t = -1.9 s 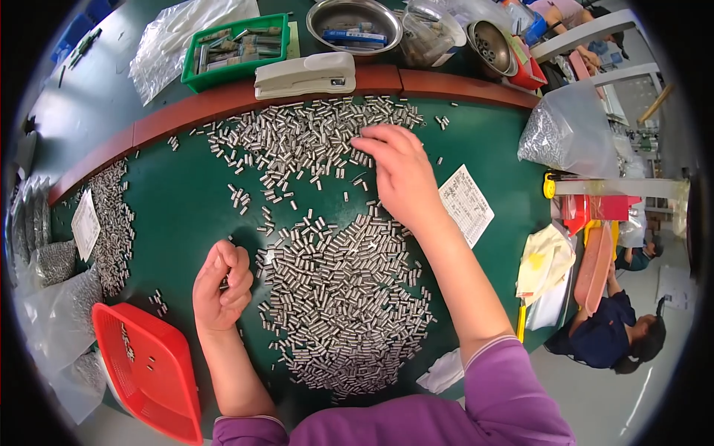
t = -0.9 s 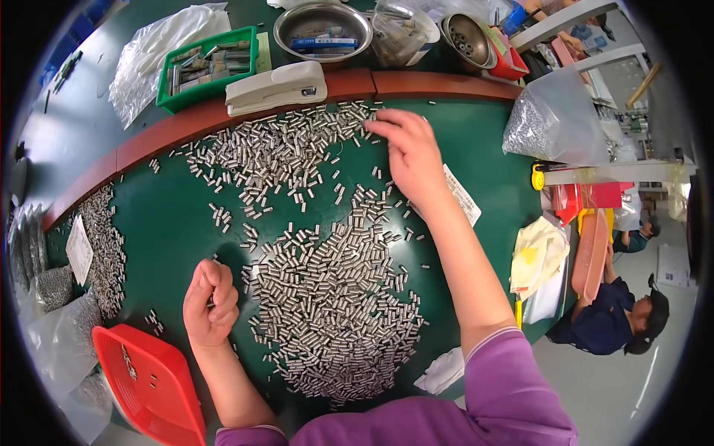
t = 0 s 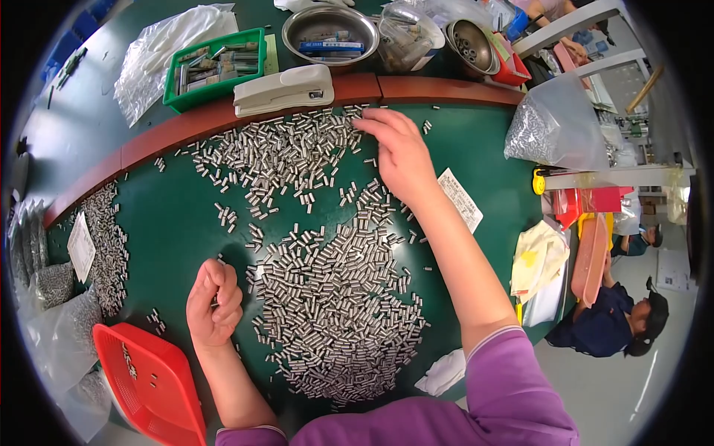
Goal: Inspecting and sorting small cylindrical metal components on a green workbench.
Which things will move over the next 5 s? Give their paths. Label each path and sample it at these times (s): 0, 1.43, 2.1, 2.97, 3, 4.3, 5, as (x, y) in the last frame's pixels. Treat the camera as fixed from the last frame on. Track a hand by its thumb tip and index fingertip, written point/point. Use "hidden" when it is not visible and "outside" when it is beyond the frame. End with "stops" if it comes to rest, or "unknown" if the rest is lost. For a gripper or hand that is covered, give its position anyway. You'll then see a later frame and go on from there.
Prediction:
small steel bowl containing metal parts: (471, 48) (471, 48) (477, 40) (483, 145) (483, 145) (483, 145) (464, 56)
small empty steel bowl: hidden hidden (453, 47) (469, 46) (467, 46) (585, 243) (585, 243)
left hand: (204, 272)/(215, 281) (202, 274)/(212, 281) (199, 276)/(207, 283) (199, 267)/(205, 273) (198, 267)/(204, 273) (194, 272)/(199, 279) (200, 272)/(206, 279)
right hand: (386, 138)/(359, 128) (460, 60)/(459, 54) (483, 42)/(488, 47) (467, 82)/(469, 70) (461, 79)/(462, 70) (486, 186)/(498, 160) (464, 82)/(465, 74)

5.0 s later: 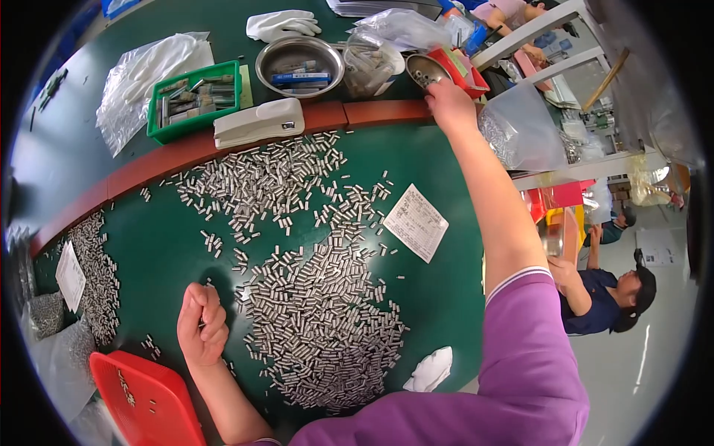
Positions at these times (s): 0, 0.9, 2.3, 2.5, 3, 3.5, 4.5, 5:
right hand: (429, 99)/(429, 91) (332, 188)/(318, 176) (333, 220)/(301, 220) (330, 229)/(303, 234) (344, 219)/(318, 221) (329, 197)/(307, 185) (295, 218)/(266, 216) (294, 251)/(269, 259)

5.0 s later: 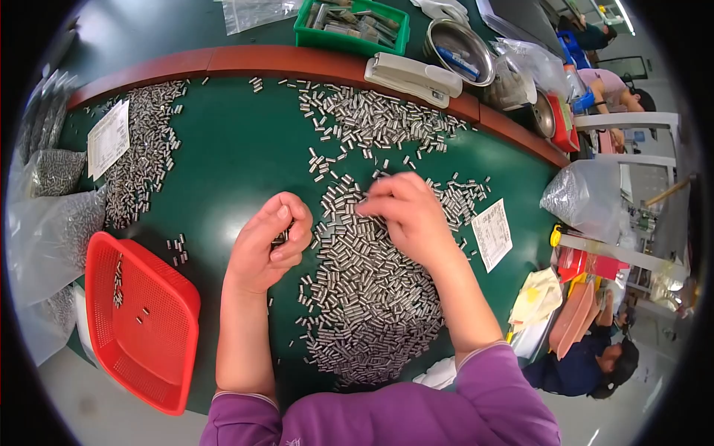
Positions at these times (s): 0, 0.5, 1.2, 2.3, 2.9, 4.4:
right hand: (391, 210)/(365, 207) (407, 193)/(381, 186) (430, 159)/(408, 140) (459, 156)/(441, 142) (473, 153)/(457, 132) (424, 141)/(398, 124)

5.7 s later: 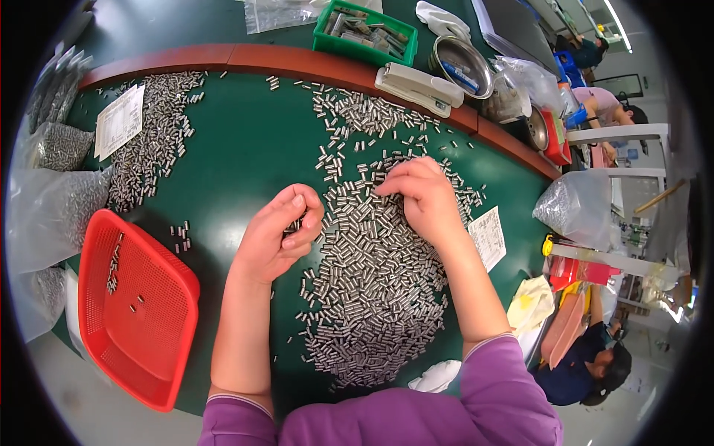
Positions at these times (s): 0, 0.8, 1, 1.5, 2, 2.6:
handful of small metal cylinders: (293, 226) (298, 211) (300, 212) (301, 210) (304, 218) (293, 220)
left hand: (302, 195)/(313, 202) (294, 183)/(320, 190) (289, 179)/(322, 187) (290, 181)/(322, 186) (306, 190)/(319, 192) (302, 195)/(312, 193)
right hand: (406, 187)/(383, 184) (362, 145)/(366, 139) (371, 153)/(374, 145) (371, 157)/(374, 147) (390, 134)/(382, 113) (429, 162)/(408, 153)

